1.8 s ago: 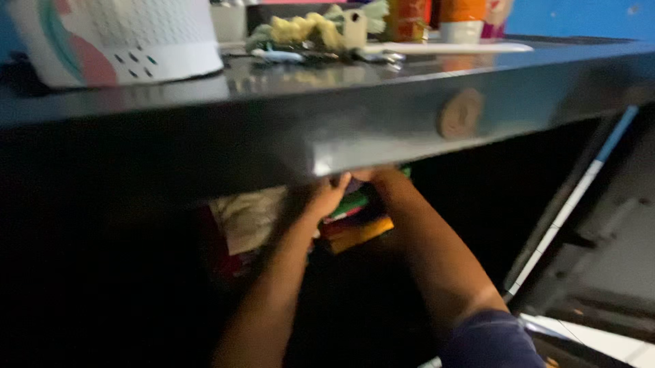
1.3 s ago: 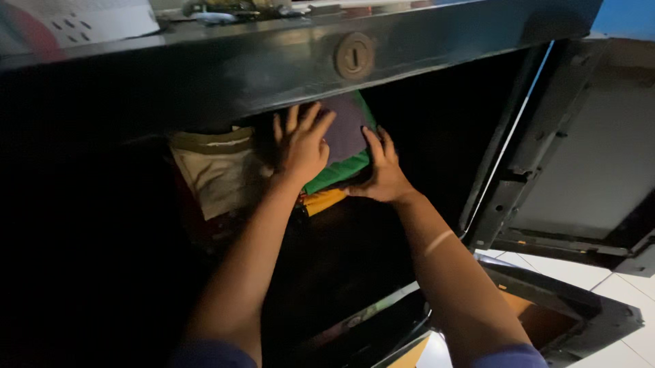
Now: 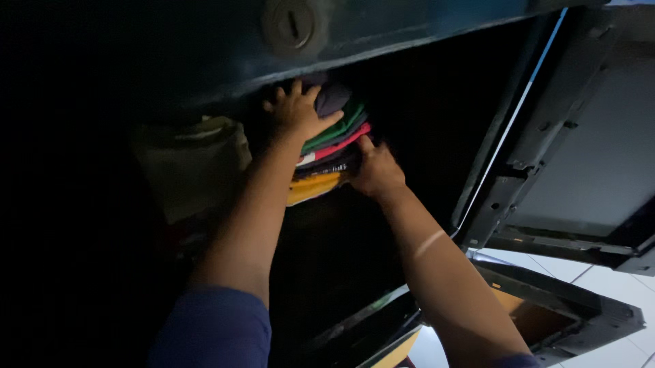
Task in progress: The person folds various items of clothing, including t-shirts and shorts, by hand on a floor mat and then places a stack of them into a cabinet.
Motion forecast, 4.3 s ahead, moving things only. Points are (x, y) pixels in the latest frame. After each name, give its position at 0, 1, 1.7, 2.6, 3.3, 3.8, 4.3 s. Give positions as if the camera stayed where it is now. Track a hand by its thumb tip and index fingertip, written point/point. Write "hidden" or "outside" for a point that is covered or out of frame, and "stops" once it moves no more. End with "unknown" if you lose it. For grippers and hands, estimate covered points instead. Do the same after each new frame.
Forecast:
stack of folded clothes with purple top: (322, 133) (318, 135) (311, 135) (351, 149) (335, 182) (317, 183) (285, 168)
left hand: (342, 118)/(316, 86) (305, 132)/(298, 108) (247, 185)/(235, 167) (352, 166)/(338, 137) (323, 123)/(309, 116) (314, 141)/(299, 125) (227, 181)/(204, 168)
right hand: (345, 179)/(359, 136) (345, 154)/(362, 124) (347, 149)/(358, 126) (367, 153)/(380, 133) (379, 151)/(368, 146) (360, 161)/(365, 151) (275, 244)/(267, 182)

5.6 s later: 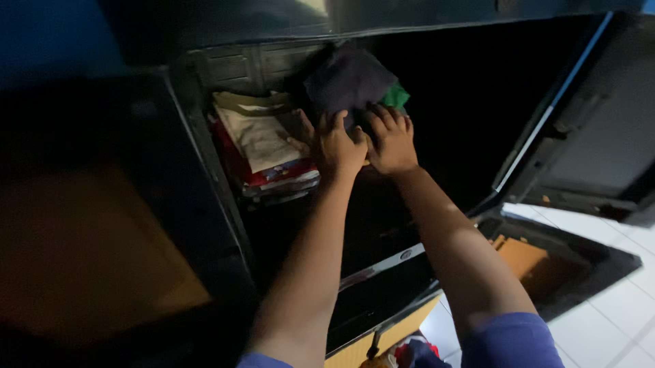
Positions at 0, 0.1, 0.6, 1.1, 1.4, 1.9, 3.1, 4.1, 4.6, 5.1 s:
stack of folded clothes with purple top: (355, 97) (355, 91) (376, 97) hidden hidden hidden hidden hidden hidden hidden
left hand: (357, 130)/(342, 115) (364, 130)/(350, 113) (414, 137)/(410, 114) (481, 246)/(496, 221) (442, 340)/(444, 331) outside outside outside outside outside
right hand: (364, 136)/(369, 111) (366, 132)/(371, 109) (391, 169)/(408, 135) (490, 251)/(515, 231) (465, 356)/(476, 330) outside outside outside outside outside

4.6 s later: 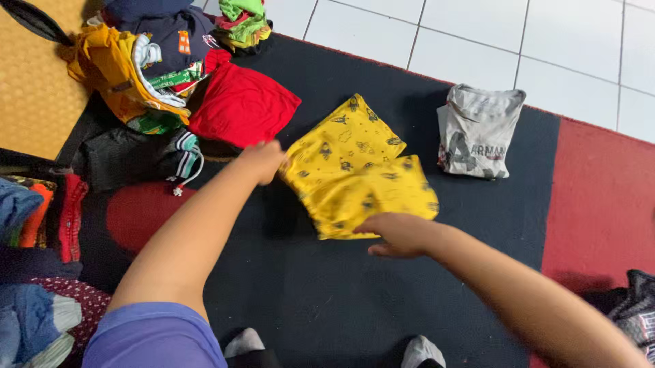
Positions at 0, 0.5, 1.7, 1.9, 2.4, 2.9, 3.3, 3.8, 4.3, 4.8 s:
yellow printed shorts: (353, 174) (352, 172) (352, 160) (352, 161) (346, 175) (353, 162) (350, 160) (429, 139) (561, 143) (566, 147)
left hand: (271, 171)/(289, 169) (336, 245)/(338, 224) (310, 191)/(295, 188) (315, 193)/(306, 188) (319, 187)/(319, 198) (331, 170)/(308, 153) (330, 155)/(329, 155) (427, 146)/(409, 128) (487, 185)/(474, 178) (473, 192)/(458, 191)
right hand: (372, 253)/(357, 231) (406, 206)/(431, 199) (354, 204)/(354, 181) (327, 236)/(330, 192) (347, 217)/(340, 211) (371, 190)/(392, 183) (348, 187)/(344, 200) (432, 137)/(428, 129) (556, 144)/(568, 138) (534, 183)/(551, 200)

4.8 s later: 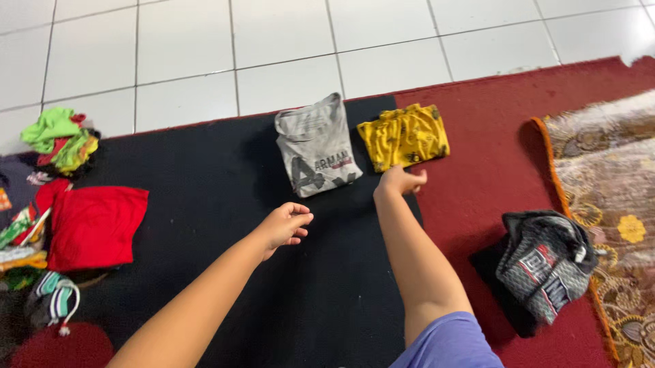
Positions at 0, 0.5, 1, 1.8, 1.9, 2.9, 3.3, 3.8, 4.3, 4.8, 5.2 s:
red shorts with mask print: (95, 226) (95, 226) (95, 226) outside outside (155, 219) (104, 246) (191, 203) (207, 194) (189, 202) (207, 237)
left hand: (312, 215)/(309, 213) (207, 264)/(204, 255) (161, 227)/(147, 213) outside outside (117, 218)/(119, 210) (42, 268)/(68, 243) (141, 233)/(143, 228) (163, 251)/(166, 236) (146, 255)/(148, 251) (156, 318)/(167, 293)
right hand: (399, 162)/(423, 170) (222, 191)/(225, 177) (191, 232)/(194, 219) (149, 192)/(153, 171) (104, 202)/(91, 150) (172, 148)/(168, 155) (198, 183)/(189, 163) (242, 223)/(240, 210) (207, 284)/(209, 267) (253, 244)/(251, 244) (298, 243)/(293, 249)

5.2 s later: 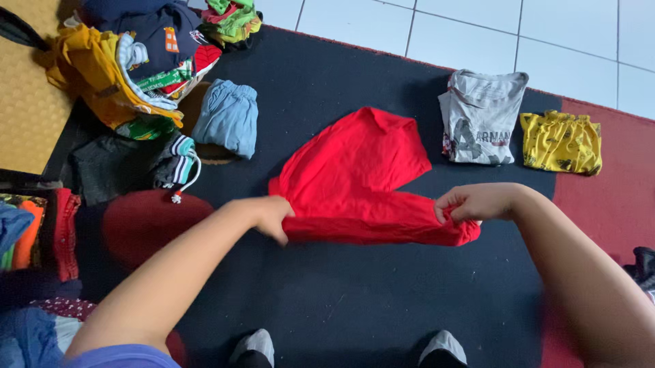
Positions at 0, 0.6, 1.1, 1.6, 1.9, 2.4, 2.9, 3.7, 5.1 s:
red shorts with mask print: (363, 184) (349, 175) (350, 177) (345, 161) (351, 160) (356, 177) (396, 137) (347, 172) (345, 172)
left hand: (281, 241)/(287, 222) (285, 188)/(278, 184) (283, 198)/(285, 200) (281, 185)/(285, 188) (297, 191)/(310, 190) (306, 202)/(321, 169) (331, 155)/(330, 159) (331, 228)/(336, 214) (283, 180)/(275, 175)
right hand: (455, 220)/(447, 223) (405, 152)/(419, 133) (406, 163)/(412, 153) (412, 160)/(433, 145) (327, 235)/(324, 186) (360, 233)/(333, 218) (441, 127)/(414, 108) (463, 173)/(447, 161) (427, 185)/(423, 187)

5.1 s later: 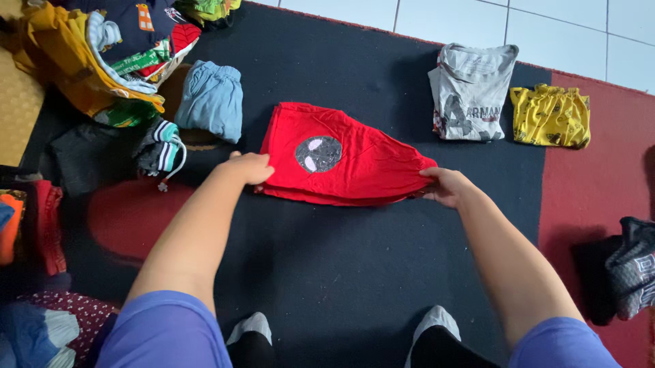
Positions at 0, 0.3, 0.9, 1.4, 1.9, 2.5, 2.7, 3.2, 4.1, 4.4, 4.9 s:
yellow printed shorts: (551, 117) (551, 117) (551, 117) (551, 117) (551, 117) (551, 117) (551, 117) (531, 136) outside (559, 142) (560, 137)
red shorts with mask print: (340, 158) (338, 159) (336, 163) (309, 157) (344, 136) (468, 148) (460, 157) (522, 153) (570, 114) stops
left hand: (275, 168)/(267, 163) (265, 174)/(259, 175) (320, 162)/(315, 167) (283, 155)/(275, 149) (303, 146)/(296, 156) (442, 143)/(451, 129) (447, 157)/(448, 138) (502, 154)/(500, 133) (476, 147)/(463, 138) (473, 149)/(462, 143) (442, 168)/(432, 162)
right hand: (424, 171)/(419, 173) (423, 180)/(422, 179) (400, 159)/(402, 157) (329, 167)/(349, 160) (355, 129)/(338, 125) (497, 167)/(482, 146) (505, 187)/(497, 176) (526, 147)/(529, 160) outside (553, 162)/(548, 154) (501, 155)/(528, 138)

